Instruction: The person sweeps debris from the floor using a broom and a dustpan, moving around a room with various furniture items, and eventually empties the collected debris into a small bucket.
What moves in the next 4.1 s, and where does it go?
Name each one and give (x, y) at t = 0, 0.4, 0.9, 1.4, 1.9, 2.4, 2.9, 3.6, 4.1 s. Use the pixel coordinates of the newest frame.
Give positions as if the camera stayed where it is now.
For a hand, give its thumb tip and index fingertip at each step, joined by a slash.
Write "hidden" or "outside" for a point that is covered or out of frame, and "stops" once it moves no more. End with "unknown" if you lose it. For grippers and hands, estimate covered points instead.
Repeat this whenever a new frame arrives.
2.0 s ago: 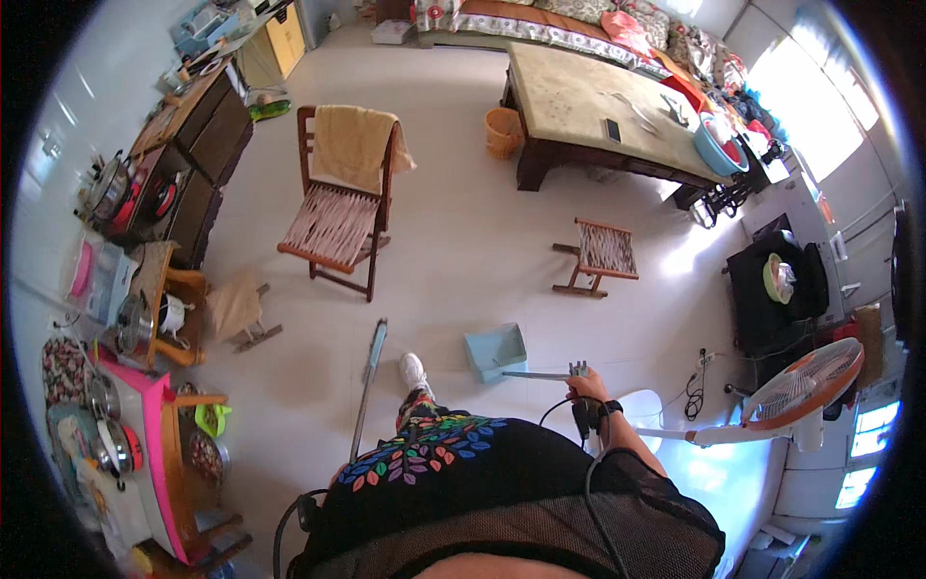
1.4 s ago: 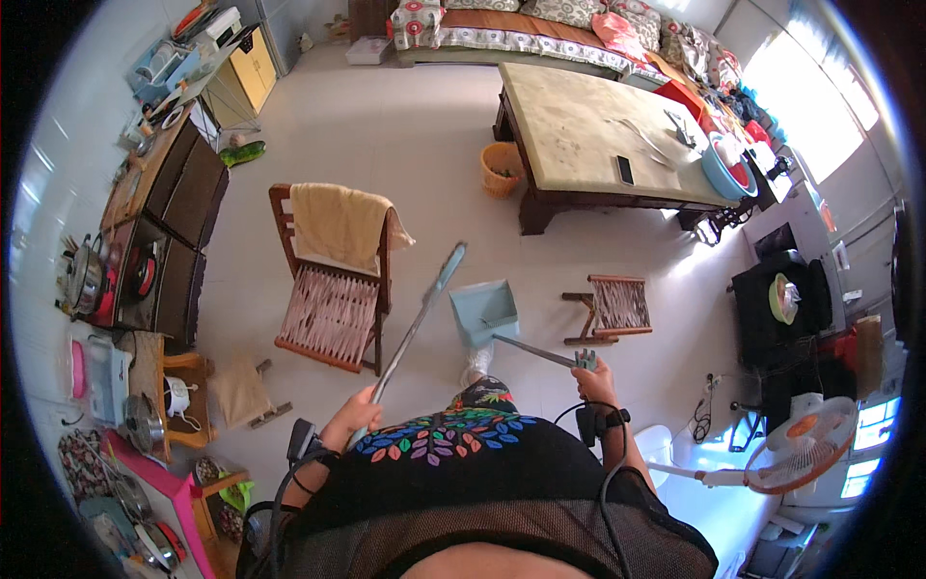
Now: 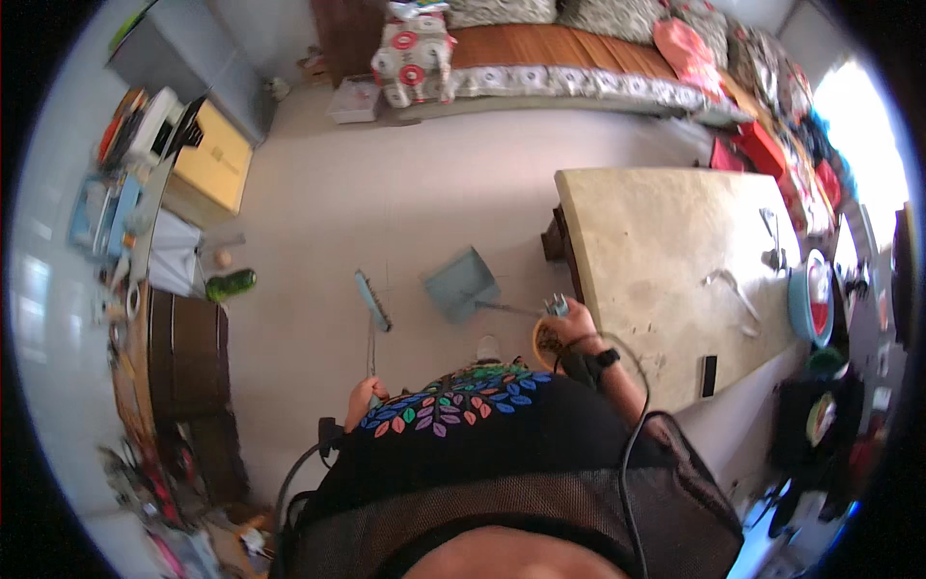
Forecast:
light blue broom: (372, 336) (390, 232) (411, 146) (527, 99) (594, 67) (634, 74) (679, 80) (717, 66) (729, 86)
light blue long-handled dustpan: (463, 287) (470, 186) (535, 142) (593, 147) (607, 157) (624, 155) hidden hidden hidden
left hand: (373, 382)/(371, 393) (360, 304)/(354, 307) (408, 149)/(407, 147) (465, 101)/(469, 101) (556, 52)/(558, 56) (607, 58)/(608, 61) (656, 65)/(657, 67) (692, 52)/(695, 56) (699, 59)/(704, 66)
right hand: (540, 317)/(546, 307) (534, 201)/(539, 200) (562, 146)/(569, 153) (603, 137)/(608, 147) (606, 164)/(608, 176) (606, 163)/(605, 182) (685, 148)/(687, 162) (715, 143)/(716, 153) (710, 140)/(711, 149)

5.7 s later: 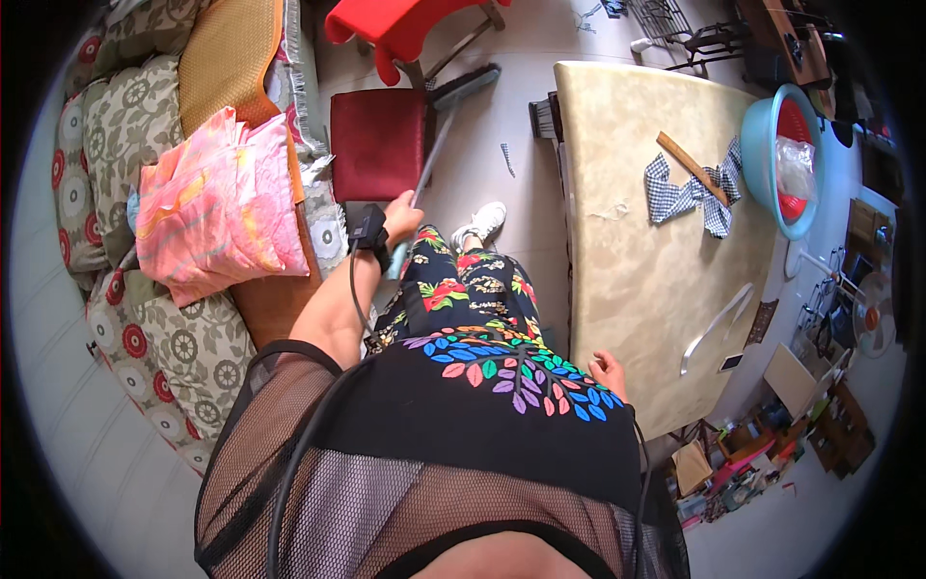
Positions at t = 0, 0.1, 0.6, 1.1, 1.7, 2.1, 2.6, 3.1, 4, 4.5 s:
light blue broom: (435, 149) (449, 164) (431, 139) (451, 145) (448, 182) (478, 133) (550, 29) (563, 32) (579, 35) (585, 51)
wooden stool with bright red cloth cover: (405, 20) (405, 20) (405, 20) (405, 20) (405, 20) (405, 20) (405, 20) (412, 12) outside (387, 5)
left hand: (413, 212)/(413, 197) (430, 227)/(434, 218) (404, 206)/(399, 189) (425, 204)/(423, 182) (404, 269)/(412, 245) (460, 196)/(460, 196) (453, 26)/(464, 42) (353, 20)/(371, 31) (357, 24)/(339, 30) (368, 223)/(355, 222)
right hand: (592, 363)/(595, 355) (591, 369)/(596, 359) (595, 357)/(599, 348) (602, 361)/(605, 353) (599, 335)/(602, 325) (613, 237)/(611, 225) (579, 53)/(565, 55) (603, 49)/(585, 51) (594, 49)/(598, 56) (619, 69)/(621, 79)

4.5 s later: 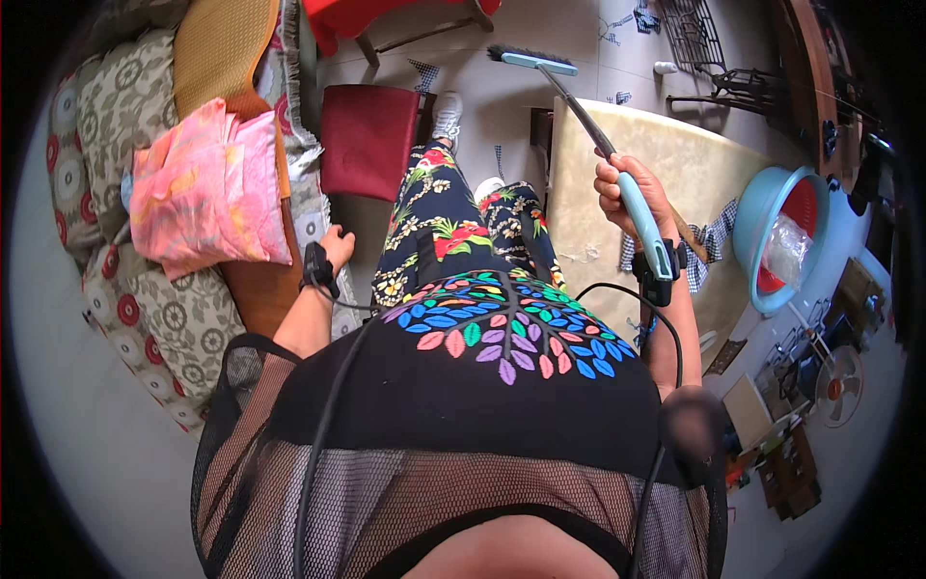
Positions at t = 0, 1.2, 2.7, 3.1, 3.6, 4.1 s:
light blue broom: (586, 123) (419, 209) (432, 307) (419, 287) (406, 340) (411, 229)
triangular checkered fabric scrap: (425, 74) hidden (494, 235) (480, 305) stops
left hand: (351, 231)/(339, 225) (414, 264)/(405, 254) (378, 319)/(375, 317) (367, 303)/(364, 303) (364, 353)/(362, 353) (359, 277)/(356, 280)
right hand: (618, 152)/(616, 164) (543, 261)/(529, 244) (469, 435)/(466, 428) (440, 442)/(437, 437) (454, 427)/(451, 422) (482, 406)/(480, 400)

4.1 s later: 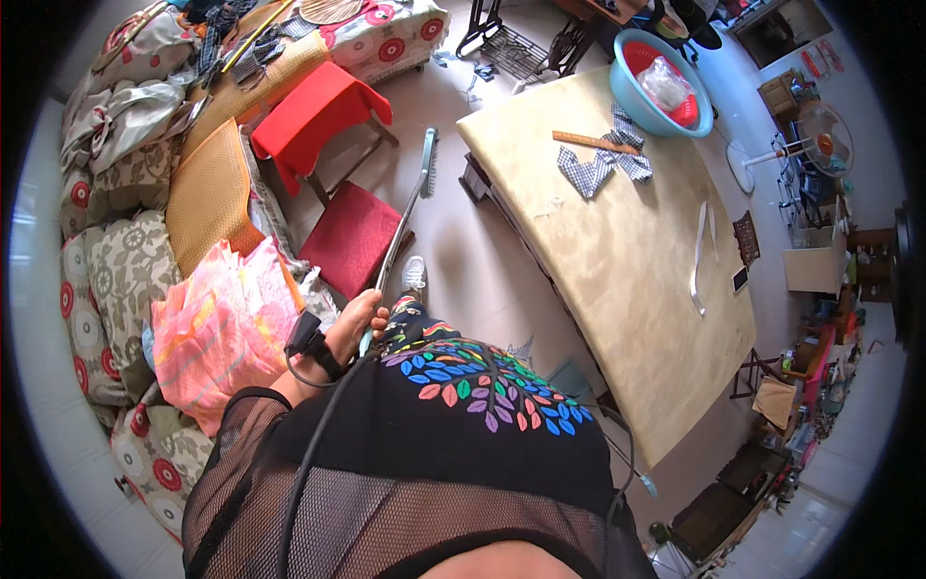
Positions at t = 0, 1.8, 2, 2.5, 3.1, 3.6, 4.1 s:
light blue broom: (402, 223) (448, 17) (445, 35) (448, 43) (437, 41) (426, 59) (450, 51)
left hand: (381, 291)/(381, 297) (455, 37)/(455, 37) (453, 63)/(450, 63) (450, 71)/(450, 71) (410, 60)/(415, 61) (396, 73)/(395, 79) (415, 64)/(408, 73)
right hand: (586, 420)/(581, 419) (555, 217)/(547, 229) (556, 212)/(548, 223) (557, 224)/(550, 233) (549, 243)/(541, 252) (538, 253)/(531, 263) (539, 220)/(535, 231)

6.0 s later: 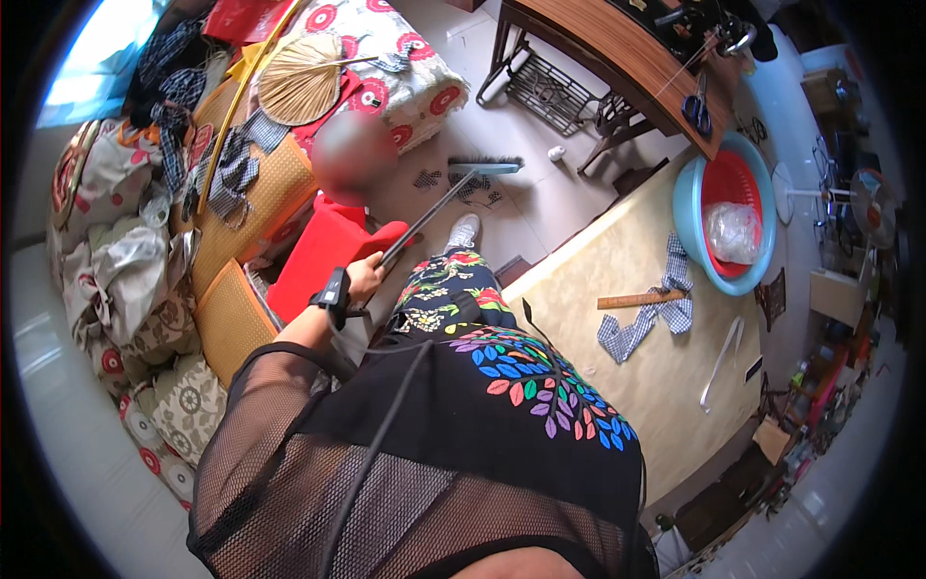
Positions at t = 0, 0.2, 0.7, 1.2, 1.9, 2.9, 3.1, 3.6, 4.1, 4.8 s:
light blue broom: (430, 213) (400, 216) (337, 131) (365, 229) (496, 172) (551, 160) (549, 154) (549, 170) (546, 166) (550, 175)
bent checkered fabric strip: (392, 61) (392, 61) (392, 61) (392, 61) (392, 61) (392, 90) (391, 97) (436, 137) stops
left hand: (381, 266)/(379, 256) (341, 305)/(340, 279) (278, 266)/(273, 244) (292, 341)/(293, 311) (502, 192)/(498, 172) (413, 93)/(412, 95) (414, 87)/(413, 86) (425, 111)/(426, 96) (367, 50)/(367, 49) (398, 76)/(387, 69)
right hand: (574, 398)/(574, 394) (578, 389)/(578, 384) (578, 374)/(576, 371) (564, 342)/(563, 343) (497, 205)/(490, 168) (579, 161)/(583, 158) (584, 153)/(587, 151) (585, 170)/(589, 168) (580, 164)/(584, 163) (582, 177)/(586, 175)

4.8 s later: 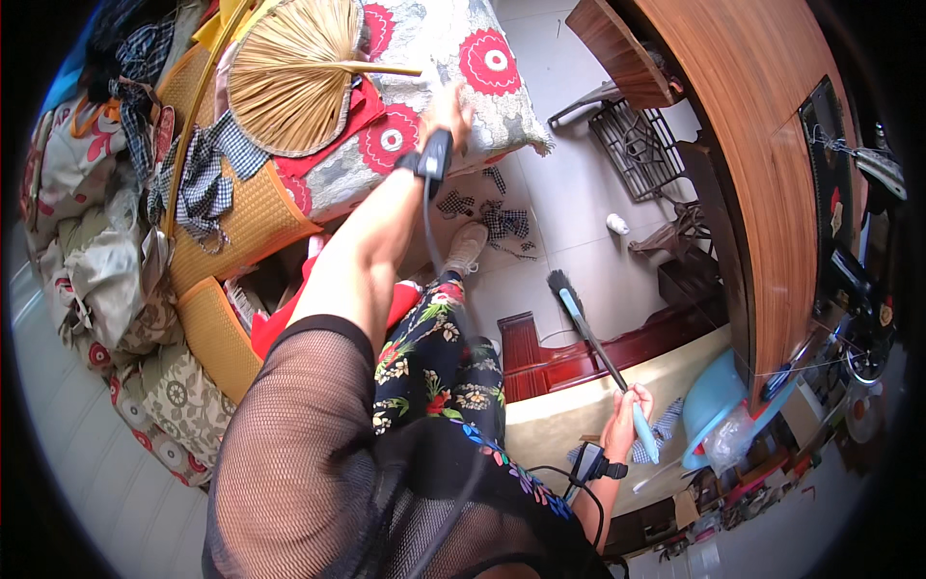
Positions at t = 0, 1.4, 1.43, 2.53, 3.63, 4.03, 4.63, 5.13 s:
light blue broom: (605, 359) (597, 357) (597, 358) (591, 368) (598, 364) (607, 385) (528, 467) (466, 310)
left hand: (474, 107)/(460, 84) (452, 143)/(446, 140) (461, 158)/(454, 156) (403, 105)/(400, 72) (419, 93)/(416, 97) (556, 347)/(543, 323) (501, 481)/(499, 480) (400, 343)/(394, 342)
right hand: (632, 392)/(637, 387) (624, 382)/(628, 376) (623, 382)/(627, 376) (611, 400)/(618, 393) (614, 392)/(621, 385) (605, 407)/(613, 400) (531, 496)/(540, 479) (548, 523)/(553, 515)

